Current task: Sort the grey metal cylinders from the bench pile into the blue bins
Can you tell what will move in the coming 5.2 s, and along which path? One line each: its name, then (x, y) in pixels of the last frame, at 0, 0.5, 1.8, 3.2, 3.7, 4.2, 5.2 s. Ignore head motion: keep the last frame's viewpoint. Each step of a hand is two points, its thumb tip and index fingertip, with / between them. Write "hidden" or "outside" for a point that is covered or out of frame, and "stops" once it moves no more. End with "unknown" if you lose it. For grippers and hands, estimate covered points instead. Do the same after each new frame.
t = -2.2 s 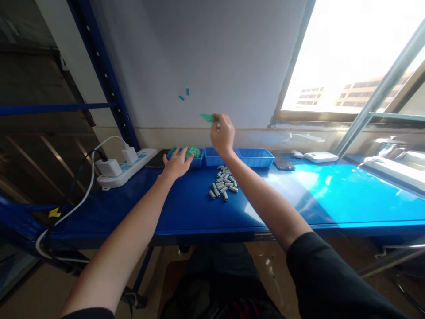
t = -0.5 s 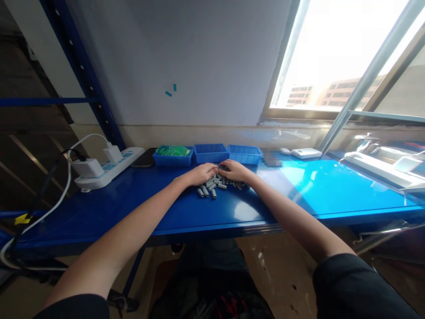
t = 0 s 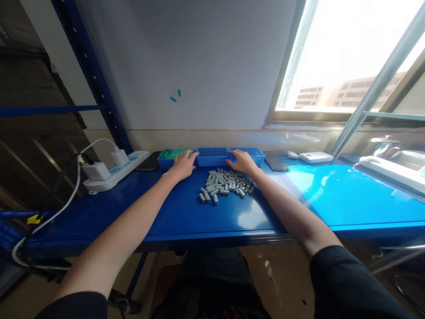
left hand: (195, 165)/(199, 154) (198, 165)/(202, 161) (205, 160)/(205, 169) (214, 182)/(216, 181) (215, 182)/(216, 181) (215, 181)/(216, 179) (221, 177)/(220, 173)
right hand: (227, 161)/(228, 153) (228, 163)/(229, 156) (211, 165)/(208, 162) (232, 176)/(226, 176) (227, 170)/(225, 170) (237, 161)/(238, 162) (219, 182)/(218, 171)

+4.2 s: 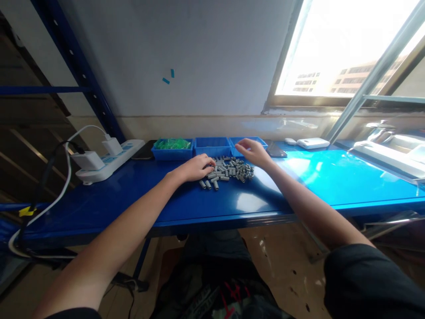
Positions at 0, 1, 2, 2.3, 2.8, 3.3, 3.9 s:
left hand: (214, 168)/(216, 166) (220, 164)/(219, 160) (221, 163)/(217, 164) (220, 165)/(216, 166) (219, 163)/(217, 164) (205, 154)/(206, 149) (210, 150)/(210, 144)
right hand: (236, 148)/(237, 148) (219, 169)/(217, 159) (217, 173)/(215, 164) (217, 173)/(216, 166) (226, 146)/(225, 142) (227, 151)/(226, 144) (222, 154)/(220, 153)

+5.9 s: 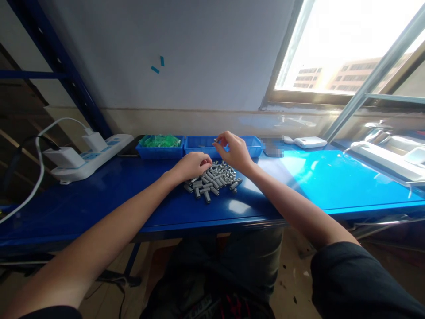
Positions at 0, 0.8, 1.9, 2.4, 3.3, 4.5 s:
left hand: (210, 166)/(210, 167) (205, 159)/(205, 160) (212, 155)/(211, 155) (218, 162)/(219, 160) (213, 164)/(212, 165) (193, 159)/(192, 154)
right hand: (214, 144)/(217, 142) (206, 158)/(206, 152) (212, 151)/(210, 152) (236, 138)/(237, 131) (237, 136)/(238, 131) (206, 151)/(205, 145)

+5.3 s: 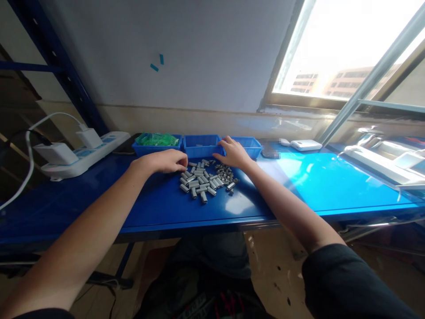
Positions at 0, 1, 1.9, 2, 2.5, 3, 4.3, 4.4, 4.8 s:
grey metal cylinder: hidden hidden hidden hidden hidden (195, 123) (193, 104) hidden hidden
left hand: (186, 170)/(186, 169) (190, 159)/(196, 159) (190, 145)/(190, 140) (194, 156)/(193, 154) (195, 173)/(191, 173) (193, 133)/(192, 128) (190, 118)/(191, 113) (193, 139)/(195, 136) (201, 172)/(204, 173)
right hand: (214, 154)/(218, 147) (217, 169)/(215, 171) (210, 162)/(209, 162) (215, 170)/(211, 170) (228, 144)/(224, 141) (213, 157)/(213, 155) (236, 142)/(238, 142) (226, 145)/(227, 145) (215, 181)/(213, 183)

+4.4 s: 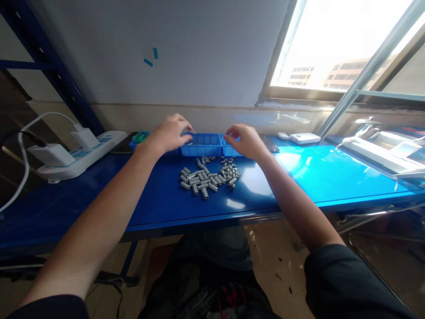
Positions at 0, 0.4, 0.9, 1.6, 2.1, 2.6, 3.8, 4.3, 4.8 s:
left hand: (192, 135)/(193, 132) (202, 168)/(204, 170) (193, 138)/(195, 131) (197, 163)/(195, 160) (183, 114)/(181, 109) (204, 153)/(196, 154) (202, 163)/(202, 162) (198, 128)/(198, 122) (213, 163)/(216, 162)
right hand: (225, 141)/(227, 140) (216, 177)/(214, 180) (214, 155)/(205, 151) (211, 161)/(208, 158) (212, 166)/(208, 164) (237, 130)/(237, 125) (218, 132)/(212, 129) (220, 150)/(219, 147) (234, 135)/(233, 130)

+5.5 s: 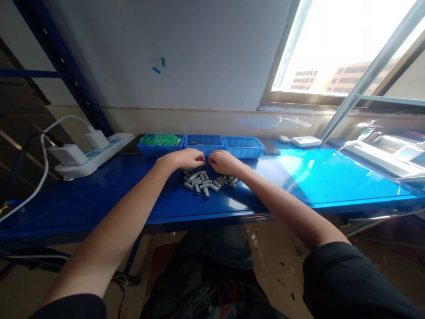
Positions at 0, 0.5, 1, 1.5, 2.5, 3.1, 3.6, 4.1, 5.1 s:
grey metal cylinder: hidden hidden hidden hidden hidden (206, 152) (210, 138) (206, 144) hidden
left hand: (205, 166)/(203, 165) (201, 169)/(198, 169) (200, 156)/(200, 158) (192, 169)/(194, 166) (205, 148)/(203, 154) (204, 156)/(204, 157) (202, 163)/(202, 157) (197, 173)/(195, 169) (188, 168)/(187, 167)
right hand: (212, 161)/(209, 164) (226, 144)/(227, 139) (200, 163)/(203, 157) (201, 167)/(200, 166) (206, 151)/(206, 150) (209, 151)/(208, 148) (214, 141)/(214, 140) (211, 146)/(214, 143) (206, 149)/(207, 144)

